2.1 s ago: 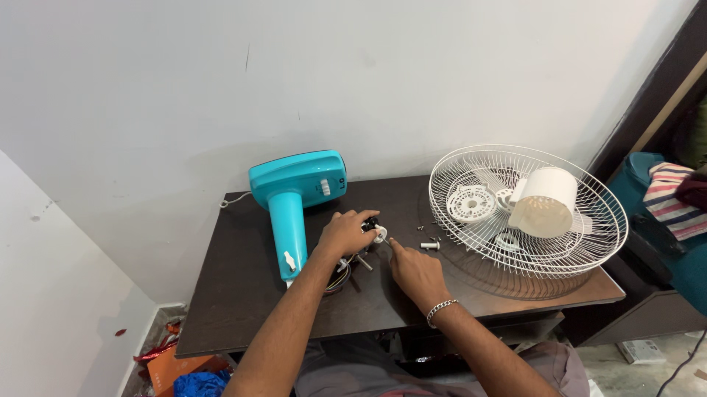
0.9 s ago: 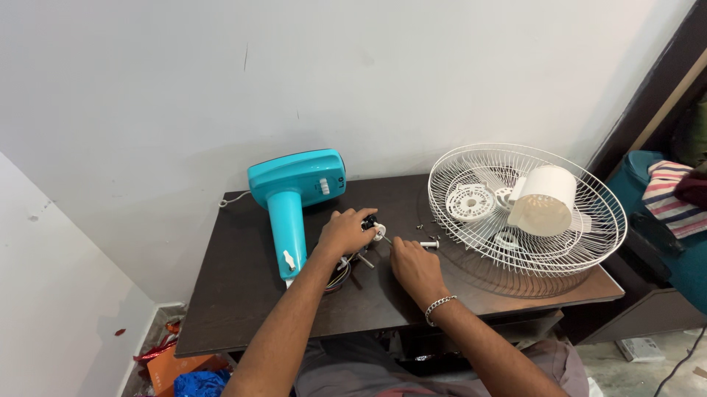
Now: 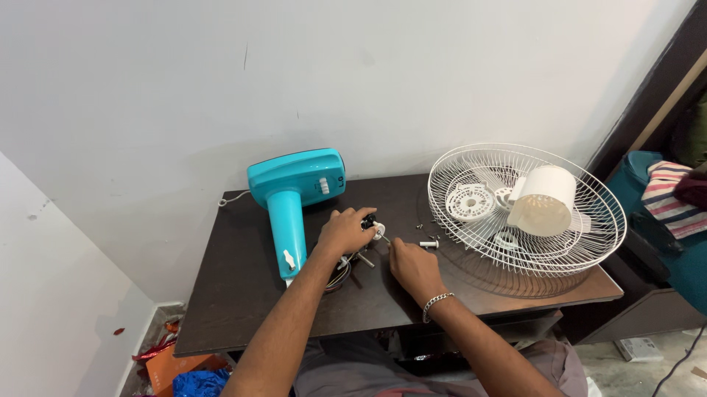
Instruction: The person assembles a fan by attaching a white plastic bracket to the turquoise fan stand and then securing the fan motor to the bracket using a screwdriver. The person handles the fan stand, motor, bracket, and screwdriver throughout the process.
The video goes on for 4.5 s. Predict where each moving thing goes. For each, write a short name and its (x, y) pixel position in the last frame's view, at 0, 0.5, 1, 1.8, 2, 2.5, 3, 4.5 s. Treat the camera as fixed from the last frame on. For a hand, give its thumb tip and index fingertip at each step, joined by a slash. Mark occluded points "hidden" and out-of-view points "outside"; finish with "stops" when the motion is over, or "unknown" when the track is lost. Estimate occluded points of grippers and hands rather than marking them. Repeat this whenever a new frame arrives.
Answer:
right hand: (390, 247)/(397, 252) (391, 244)/(398, 246) (391, 240)/(385, 247) (388, 240)/(383, 245) (387, 244)/(389, 243) (386, 240)/(382, 247) (389, 243)/(394, 244) (387, 245)/(393, 246)

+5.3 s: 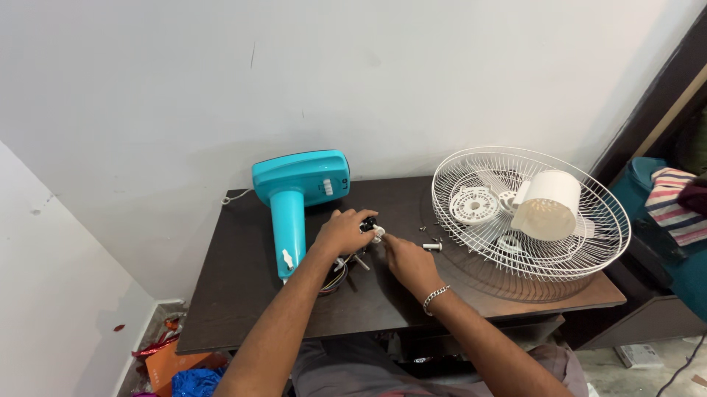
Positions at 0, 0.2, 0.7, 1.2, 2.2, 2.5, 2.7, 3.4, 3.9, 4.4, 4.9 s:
green-handled screwdriver: (384, 241) (392, 245) (391, 244) (386, 242) (386, 249) (391, 247) (413, 232) (435, 250) (427, 250) (418, 246) (399, 240)
right hand: (389, 249)/(387, 241) (389, 246)/(391, 241) (391, 247)/(388, 240) (391, 250)/(393, 248) (385, 246)/(380, 249) (389, 242)/(387, 252) (407, 236)/(410, 244) (432, 256)/(435, 250) (430, 257)/(432, 251) (405, 255)/(404, 254) (388, 246)/(385, 248)

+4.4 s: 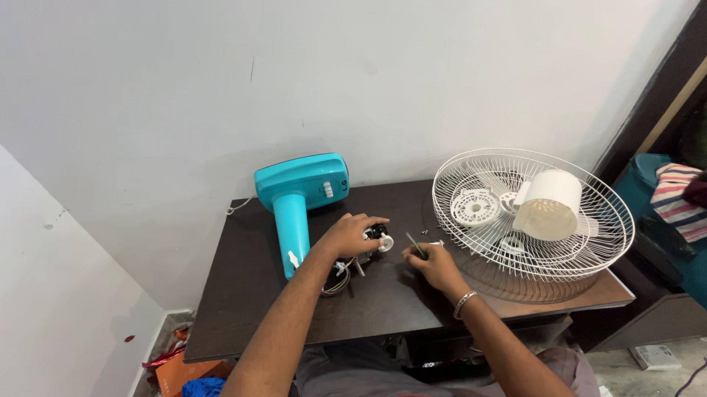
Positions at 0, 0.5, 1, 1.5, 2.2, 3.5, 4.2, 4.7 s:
green-handled screwdriver: (419, 248) (400, 243) (399, 246) (401, 245) (396, 248) (391, 242) (391, 249) (392, 248)
right hand: (406, 257)/(405, 256) (389, 249)/(387, 250) (388, 251)/(388, 249) (388, 249)/(390, 245) (386, 254)/(389, 248) stops

